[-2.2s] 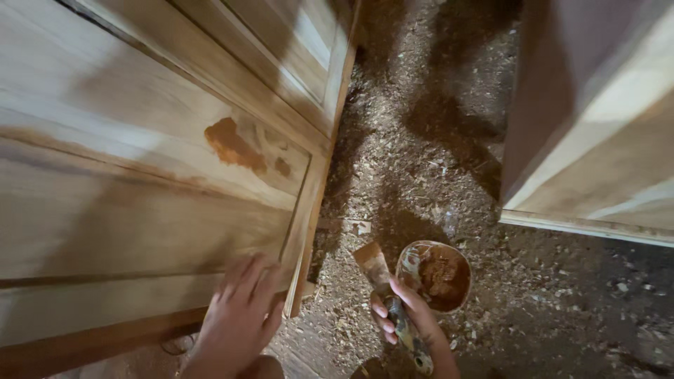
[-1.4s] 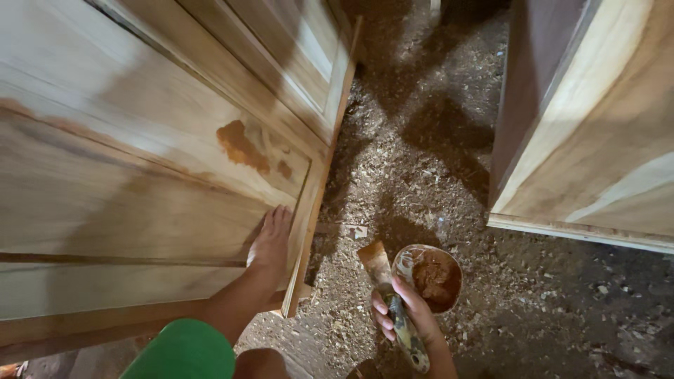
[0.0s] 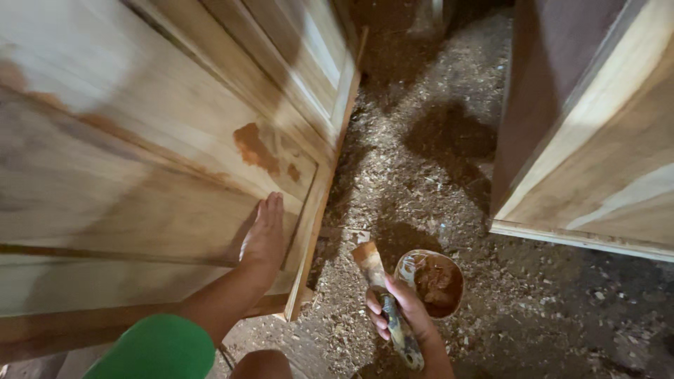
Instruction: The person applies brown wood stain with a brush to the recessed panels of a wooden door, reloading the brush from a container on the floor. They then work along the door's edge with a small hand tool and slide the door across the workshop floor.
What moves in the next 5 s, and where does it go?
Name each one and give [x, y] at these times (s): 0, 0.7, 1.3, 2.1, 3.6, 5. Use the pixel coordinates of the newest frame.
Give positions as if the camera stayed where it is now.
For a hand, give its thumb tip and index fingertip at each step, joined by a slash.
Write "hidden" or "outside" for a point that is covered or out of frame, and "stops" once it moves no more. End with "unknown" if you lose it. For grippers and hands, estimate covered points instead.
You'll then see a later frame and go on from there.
putty knife with worn handle: [386, 301] [397, 313] [374, 292] [329, 270] [326, 263] [313, 266]
left hand: [272, 234]/[276, 205] [261, 244]/[268, 215] [321, 323]/[316, 293] [301, 323]/[304, 297] [295, 298]/[291, 265] [298, 290]/[291, 258]
right hand: [390, 274]/[380, 308] [399, 284]/[386, 313] [368, 267]/[355, 278] [329, 251]/[329, 232] [308, 240]/[309, 222] [296, 242]/[293, 224]

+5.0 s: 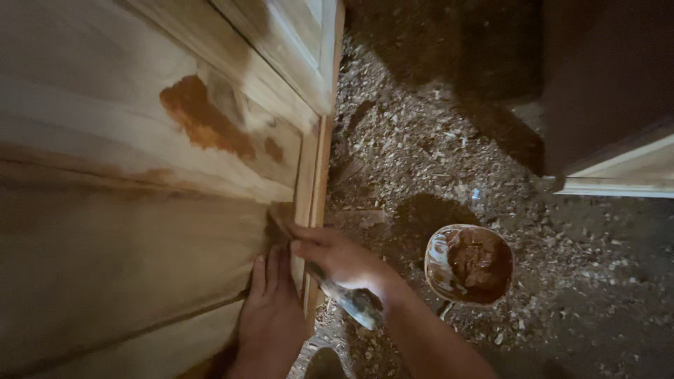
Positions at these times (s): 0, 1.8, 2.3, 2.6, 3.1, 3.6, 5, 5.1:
putty knife with worn handle: [319, 271] hidden hidden hidden [404, 259] [391, 282] [393, 293] [378, 310]

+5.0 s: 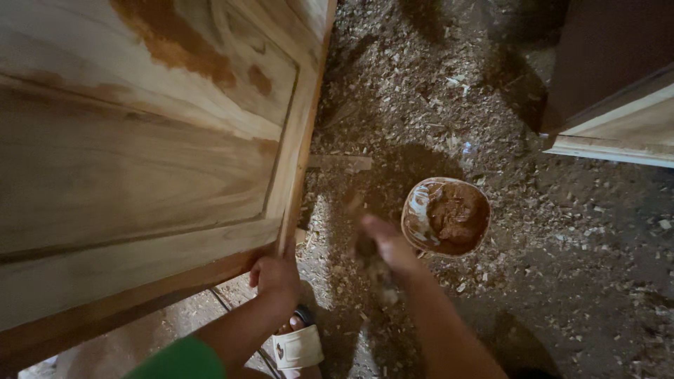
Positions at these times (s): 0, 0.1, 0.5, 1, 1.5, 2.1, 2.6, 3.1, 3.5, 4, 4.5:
putty knife with worn handle: [372, 248] [356, 262] [336, 275] [334, 276] [325, 279] [308, 280] [316, 288] [318, 290] [329, 293] [335, 296] [342, 303]
left hand: [286, 283]/[287, 241] [276, 288]/[280, 263] [282, 301]/[277, 290] [303, 306]/[295, 276] [284, 328]/[280, 326] [278, 276]/[288, 279] [279, 263]/[292, 263] [268, 252]/[283, 248] [259, 252]/[276, 248] [271, 253]/[286, 250] [281, 258]/[297, 256]
right hand: [368, 219]/[356, 241] [350, 231]/[343, 251] [331, 259]/[321, 255] [330, 254]/[324, 272] [316, 276]/[317, 249] [306, 275]/[311, 244] [308, 285]/[308, 250] [307, 279]/[299, 253] [315, 281]/[310, 260] [318, 281]/[314, 261] [326, 295]/[321, 279]

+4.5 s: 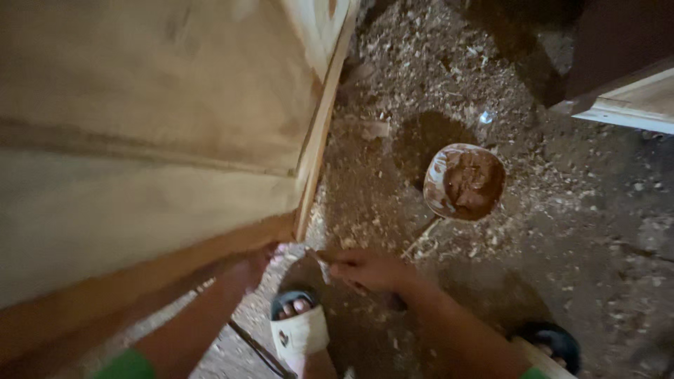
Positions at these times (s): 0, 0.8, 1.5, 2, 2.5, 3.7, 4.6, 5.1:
putty knife with worn handle: [349, 274] [349, 271] [358, 266] [365, 266] [356, 254] [354, 262] [311, 316] [310, 323]
left hand: [266, 234]/[282, 232] [287, 227]/[301, 226] [289, 225]/[302, 226] [272, 219]/[291, 220] [262, 217]/[291, 222] [259, 216]/[286, 222] [257, 218]/[291, 223] [267, 223]/[292, 219]
right hand: [333, 267]/[322, 251] [336, 254]/[339, 262] [340, 245]/[344, 257] [336, 248]/[343, 255] [334, 240]/[351, 245] [328, 241]/[343, 254] [302, 269]/[303, 276] [294, 276]/[284, 290]

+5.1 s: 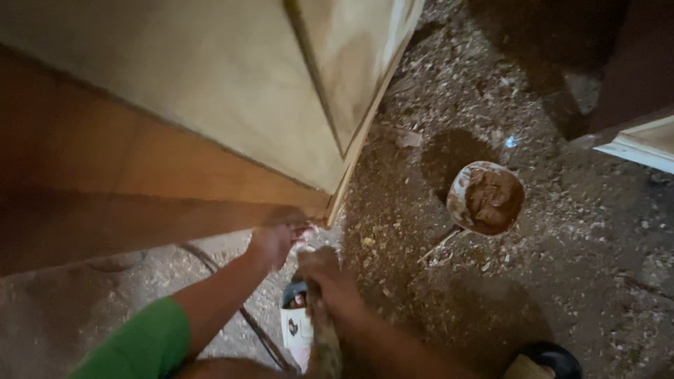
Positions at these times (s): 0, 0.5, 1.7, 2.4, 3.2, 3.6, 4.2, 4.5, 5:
putty knife with worn handle: [321, 310] [323, 274] [371, 270] [364, 269] [375, 277] [372, 267] [367, 282] [360, 269] [360, 283]
left hand: [286, 213]/[309, 213] [285, 210]/[304, 215] [285, 210]/[305, 217] [287, 221]/[306, 220] [284, 215]/[307, 219] [280, 211]/[305, 217] [282, 212]/[307, 220] [287, 211]/[305, 217] [298, 227]/[314, 220]
right hand: [312, 263]/[300, 276] [336, 239]/[324, 248] [355, 227]/[354, 251] [350, 222]/[341, 261] [348, 237]/[347, 271] [353, 223]/[341, 250] [336, 258]/[332, 271] [347, 234]/[341, 258] [339, 256]/[325, 269]

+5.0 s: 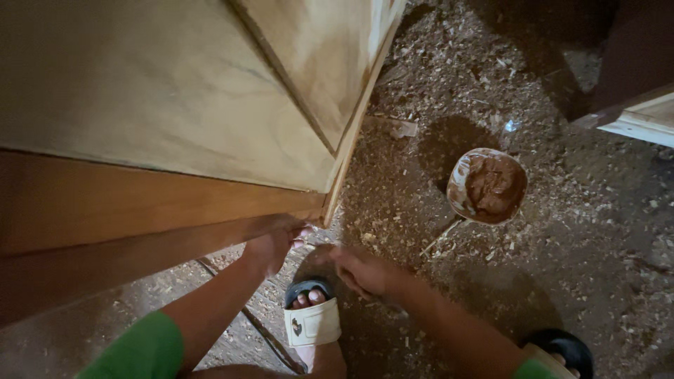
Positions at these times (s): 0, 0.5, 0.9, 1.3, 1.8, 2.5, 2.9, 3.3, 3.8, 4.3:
putty knife with worn handle: [360, 279] [345, 262] [343, 264] [354, 257] [348, 260] [340, 280] [347, 260] [343, 272] [376, 253] [379, 291]
left hand: [295, 225]/[312, 218] [289, 218]/[305, 212] [290, 213]/[303, 216] [284, 213]/[303, 211] [285, 212]/[302, 215] [288, 212]/[300, 213] [282, 212]/[302, 210] [285, 225]/[304, 223] [276, 242]/[282, 237] [351, 364]/[340, 371]
right hand: [338, 253]/[325, 266] [317, 257]/[336, 239] [318, 261]/[342, 248] [350, 238]/[331, 240] [340, 244]/[326, 237] [318, 277]/[331, 249] [328, 254]/[343, 232] [328, 265]/[336, 266] [364, 228]/[373, 258] [347, 278]/[339, 240]

